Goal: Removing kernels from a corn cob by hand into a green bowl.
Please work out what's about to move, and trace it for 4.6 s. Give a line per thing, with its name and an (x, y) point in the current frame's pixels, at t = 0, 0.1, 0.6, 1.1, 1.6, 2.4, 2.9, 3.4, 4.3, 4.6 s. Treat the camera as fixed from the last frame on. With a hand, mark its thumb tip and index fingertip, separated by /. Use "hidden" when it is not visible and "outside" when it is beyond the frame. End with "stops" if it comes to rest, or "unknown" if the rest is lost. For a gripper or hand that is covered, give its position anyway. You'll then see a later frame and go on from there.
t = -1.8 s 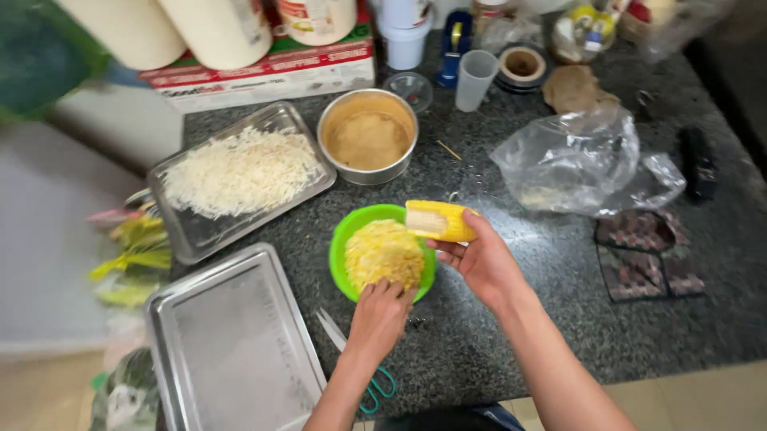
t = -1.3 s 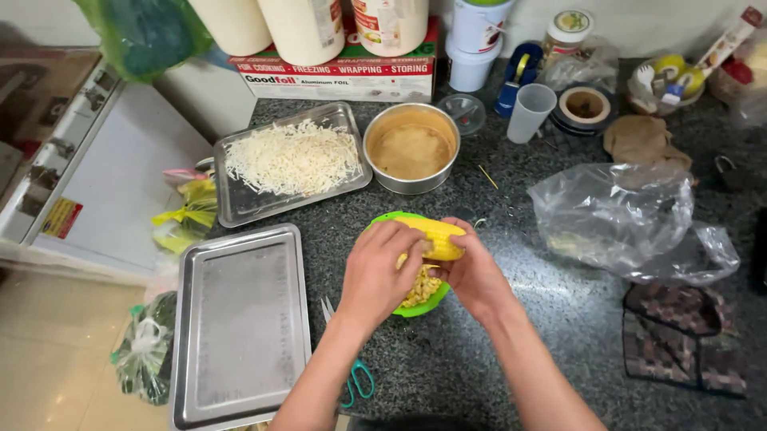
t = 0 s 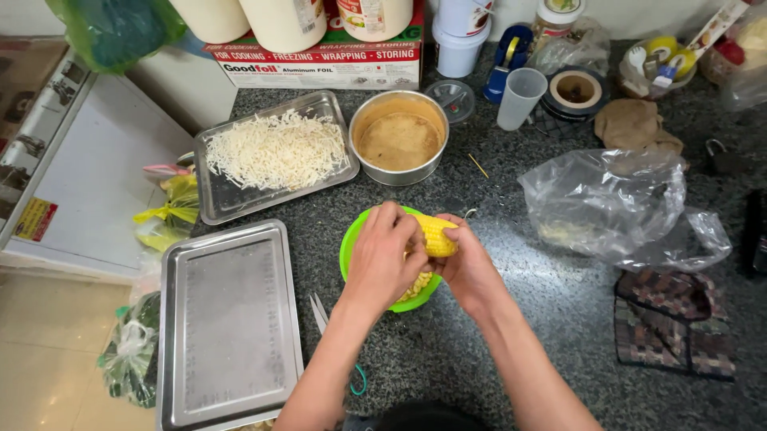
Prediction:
left hand: (423, 254)/(412, 249) (420, 250)/(415, 238) (414, 250)/(416, 241) (413, 246)/(410, 238) (414, 259)/(406, 250) (411, 251)/(409, 243) (416, 254)/(409, 239) (410, 244)/(411, 240) (418, 250)/(411, 230) (411, 248)/(406, 234)
right hand: (449, 230)/(441, 218) (450, 230)/(443, 217) (447, 229)/(442, 220) (437, 231)/(428, 221) (440, 225)/(428, 220) (452, 211)/(436, 224) (439, 215)/(426, 214) (443, 211)/(428, 222) (445, 202)/(432, 216) (440, 200)/(426, 214)

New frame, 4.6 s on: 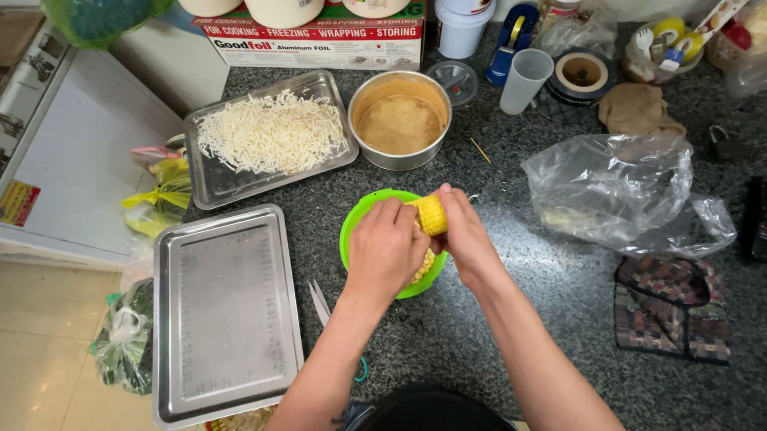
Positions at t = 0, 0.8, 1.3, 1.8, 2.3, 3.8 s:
left hand: (416, 232)/(411, 219) (400, 236)/(402, 230) (409, 217)/(408, 214) (407, 229)/(406, 210) (408, 229)/(407, 220) (407, 238)/(409, 216)
right hand: (445, 183)/(430, 198) (448, 196)/(438, 187) (442, 205)/(427, 192) (439, 203)/(423, 193) (442, 201)/(428, 193) (437, 205)/(420, 198)

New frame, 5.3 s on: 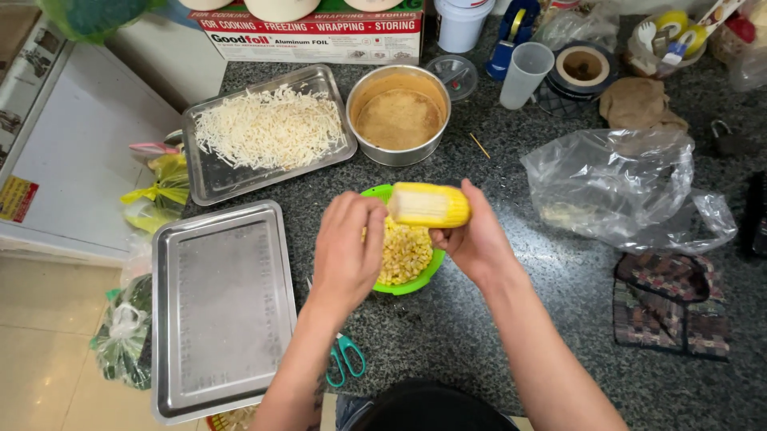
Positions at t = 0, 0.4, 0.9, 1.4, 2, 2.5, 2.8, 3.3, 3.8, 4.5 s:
yellow corn cob: (430, 205) (427, 200) (423, 209) (424, 217) (427, 219) (432, 214) (431, 225) stops
left hand: (377, 210)/(387, 214) (368, 238)/(373, 210) (390, 212)/(396, 207) (387, 210)/(390, 206) (385, 209)/(395, 203) (405, 227)/(413, 216) (425, 231)/(427, 232) (429, 238)/(429, 230) (430, 243)/(428, 231) (425, 248)/(420, 228)
right hand: (470, 181)/(443, 193) (466, 200)/(440, 181) (442, 204)/(438, 186) (426, 230)/(433, 190) (439, 211)/(431, 194) (459, 194)/(432, 206) (452, 195)/(425, 210) (446, 190)/(422, 222) (438, 191)/(422, 228) (429, 192)/(415, 224)

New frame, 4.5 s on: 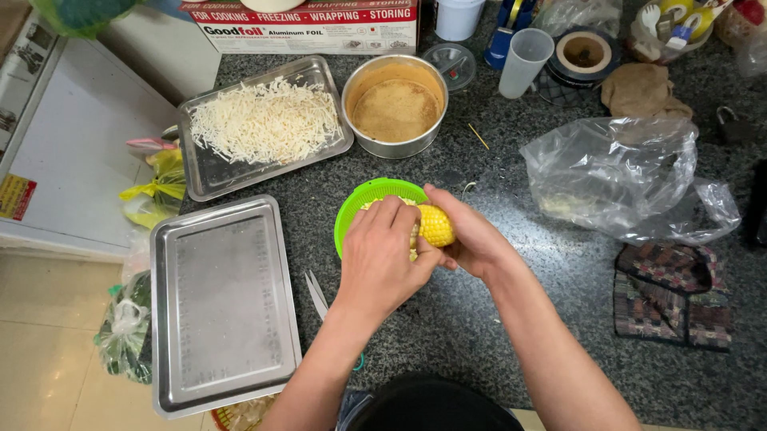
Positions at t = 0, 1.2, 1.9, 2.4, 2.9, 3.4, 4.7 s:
left hand: (422, 244)/(417, 224) (428, 237)/(422, 231) (421, 242)/(426, 235) (421, 239)/(419, 236) (421, 243)/(414, 231) (423, 245)/(418, 226) (428, 226)/(423, 225)
right hand: (427, 186)/(413, 219) (428, 190)/(419, 224) (426, 192)/(422, 227) (426, 193)/(419, 229) (423, 191)/(421, 229) (430, 184)/(424, 228) (428, 188)/(412, 203)

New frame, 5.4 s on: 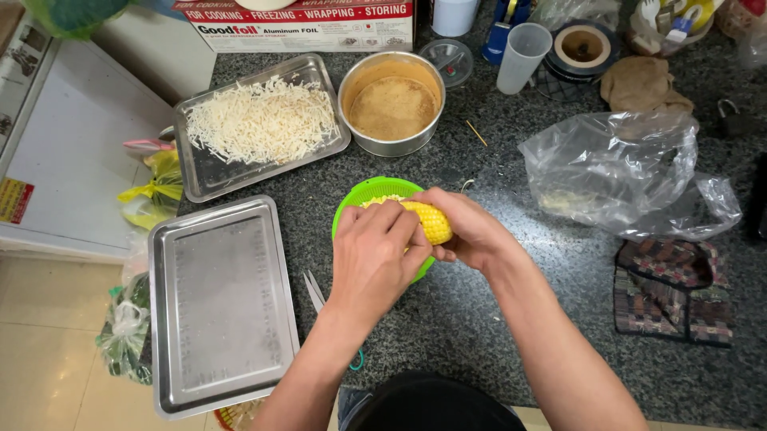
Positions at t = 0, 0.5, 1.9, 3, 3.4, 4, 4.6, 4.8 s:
yellow corn cob: (421, 221) (419, 216) (428, 209) (422, 211) (420, 215) (414, 208) (407, 200) (404, 204)
left hand: (421, 226)/(417, 231) (419, 219)/(413, 217) (427, 231)/(428, 208) (417, 230)/(407, 214) (412, 235)/(403, 222) (410, 227)/(405, 219) (405, 222)/(403, 215) (407, 215)/(404, 215)
right hand: (417, 195)/(413, 213) (424, 191)/(404, 194) (454, 162)/(421, 205) (428, 185)/(416, 194) (422, 192)/(410, 201) (424, 181)/(413, 189) (430, 184)/(418, 180) (427, 187)/(412, 184)

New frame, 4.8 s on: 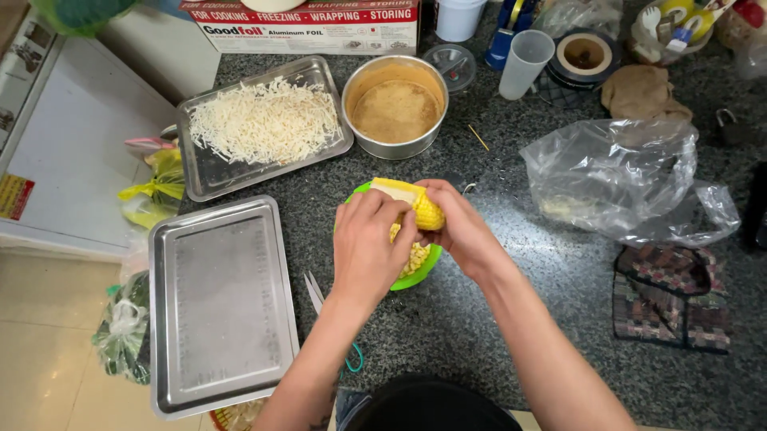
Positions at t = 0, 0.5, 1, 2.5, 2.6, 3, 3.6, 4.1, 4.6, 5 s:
yellow corn cob: (409, 205) (406, 206) (406, 193) (420, 197) (415, 202) (415, 203) (425, 191) (421, 202) (408, 204) (398, 202)
left hand: (412, 216)/(408, 216) (408, 220)/(404, 219) (401, 219)/(395, 215) (418, 215)/(416, 209) (424, 210)/(421, 205) (421, 201)/(419, 205) (407, 223)/(410, 219) (419, 197)/(419, 197) (403, 202)/(395, 203) (387, 220)/(380, 215)
right hand: (431, 189)/(416, 186) (425, 190)/(408, 190) (430, 181)/(418, 173) (441, 186)/(426, 173) (436, 190)/(419, 177) (435, 186)/(414, 178) (448, 183)/(437, 166) (433, 188)/(417, 177) (420, 188)/(410, 180) (417, 187)/(410, 180)

